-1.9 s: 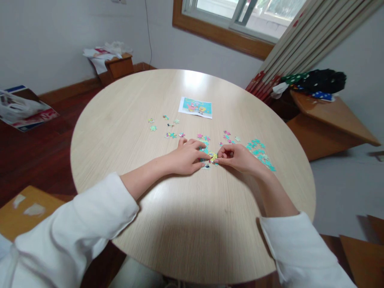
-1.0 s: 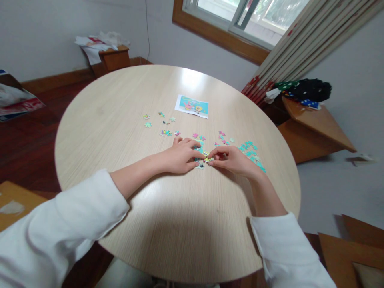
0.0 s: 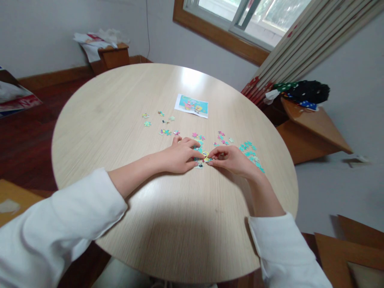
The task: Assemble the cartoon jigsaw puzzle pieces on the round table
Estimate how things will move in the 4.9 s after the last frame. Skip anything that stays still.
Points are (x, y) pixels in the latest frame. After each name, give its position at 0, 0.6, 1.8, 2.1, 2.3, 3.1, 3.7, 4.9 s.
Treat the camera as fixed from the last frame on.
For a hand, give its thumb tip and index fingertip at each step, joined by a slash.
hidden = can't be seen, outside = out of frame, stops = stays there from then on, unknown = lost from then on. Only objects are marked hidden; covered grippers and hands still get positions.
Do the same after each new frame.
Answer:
left hand: (198, 163)/(204, 161) (197, 163)/(203, 161) (197, 163)/(203, 161) (199, 162)/(203, 161) (199, 162)/(203, 161) (197, 162)/(203, 162) (198, 160)/(204, 159) (191, 148)/(194, 153)

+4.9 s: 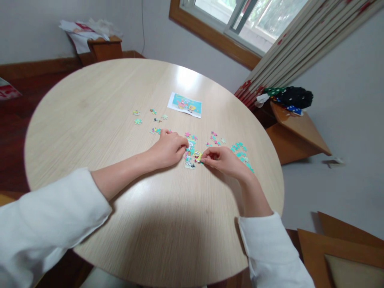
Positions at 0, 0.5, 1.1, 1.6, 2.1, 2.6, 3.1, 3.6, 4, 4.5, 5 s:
left hand: (185, 148)/(187, 153) (183, 145)/(186, 149) (153, 116)/(152, 119) (159, 127)/(159, 125) (159, 130)/(158, 128) (158, 128)/(157, 129) (159, 130)/(158, 129) (158, 128)/(158, 129) (154, 120)/(157, 125) (140, 111)/(149, 112) (145, 115)/(155, 118)
right hand: (201, 160)/(203, 164) (205, 152)/(204, 156) (208, 150)/(206, 152) (212, 152)/(215, 153) (217, 145)/(223, 149) (224, 142)/(225, 145) (240, 137)/(239, 138) (240, 138)/(239, 139) (236, 138)/(236, 140) (234, 138)/(235, 140) (233, 140)/(233, 141)

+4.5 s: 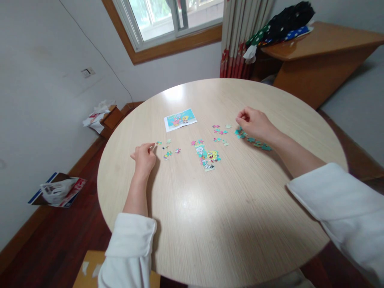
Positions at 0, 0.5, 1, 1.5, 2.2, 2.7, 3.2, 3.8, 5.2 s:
green patterned puzzle piece: (159, 143) (158, 146) (157, 148) (155, 150) (158, 150) (157, 149) (158, 146) (164, 145) (197, 150)
left hand: (150, 150)/(157, 145) (155, 150)/(163, 147) (156, 150)/(159, 150) (157, 151)/(158, 150) (156, 152)/(156, 154) (158, 151)/(155, 152) (158, 147)/(159, 145) (163, 144)/(164, 145) (199, 152)/(193, 154)
right hand: (235, 120)/(237, 121) (235, 122)/(236, 122) (235, 123)/(235, 123) (235, 123)/(235, 123) (234, 123)/(234, 123) (233, 122)/(234, 123) (234, 123)/(234, 123) (231, 124)/(232, 125) (199, 151)/(198, 154)

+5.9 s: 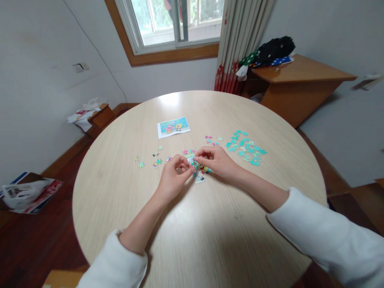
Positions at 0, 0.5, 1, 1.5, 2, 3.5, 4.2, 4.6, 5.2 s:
green patterned puzzle piece: (194, 162) (194, 162) (194, 161) (195, 160) (196, 159) (195, 170) stops
left hand: (196, 169)/(189, 167) (193, 169)/(186, 169) (191, 168)/(187, 170) (194, 168)/(194, 173) (192, 166)/(187, 177) (191, 176)/(190, 180) (194, 180)/(190, 182) stops
right hand: (193, 160)/(194, 162) (191, 161)/(195, 163) (193, 158)/(196, 160) (193, 159)/(195, 163) (195, 157)/(197, 159) (197, 169)/(195, 172) stops

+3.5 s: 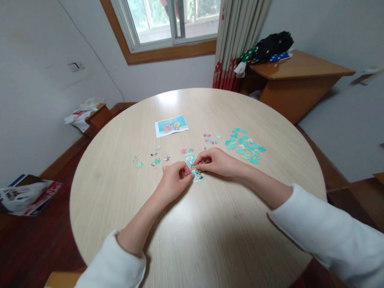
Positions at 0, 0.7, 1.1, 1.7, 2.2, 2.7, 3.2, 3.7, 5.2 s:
left hand: (190, 175)/(189, 179) (193, 178)/(189, 180) (194, 178)/(190, 180) (194, 178)/(190, 180) (193, 178)/(192, 179) (194, 179)/(196, 177) (193, 178)/(196, 176) (192, 178)/(196, 176) (183, 177)/(198, 172)
right hand: (196, 167)/(194, 171) (197, 170)/(195, 172) (197, 169)/(194, 172) (198, 169)/(194, 171) (197, 168)/(194, 171) (197, 168)/(194, 171) (197, 168)/(194, 171) (199, 165)/(195, 168) (202, 155)/(197, 158)

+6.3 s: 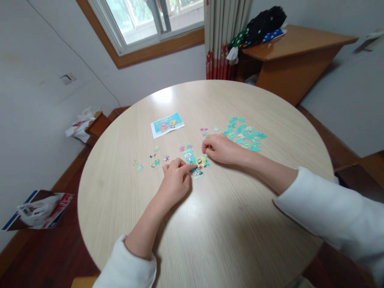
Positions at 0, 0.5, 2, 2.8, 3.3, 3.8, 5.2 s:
left hand: (185, 174)/(197, 168) (183, 171)/(192, 164) (178, 167)/(185, 163) (172, 163)/(180, 161) (134, 155)/(138, 154) (145, 156)/(148, 155) (152, 158)/(152, 156)

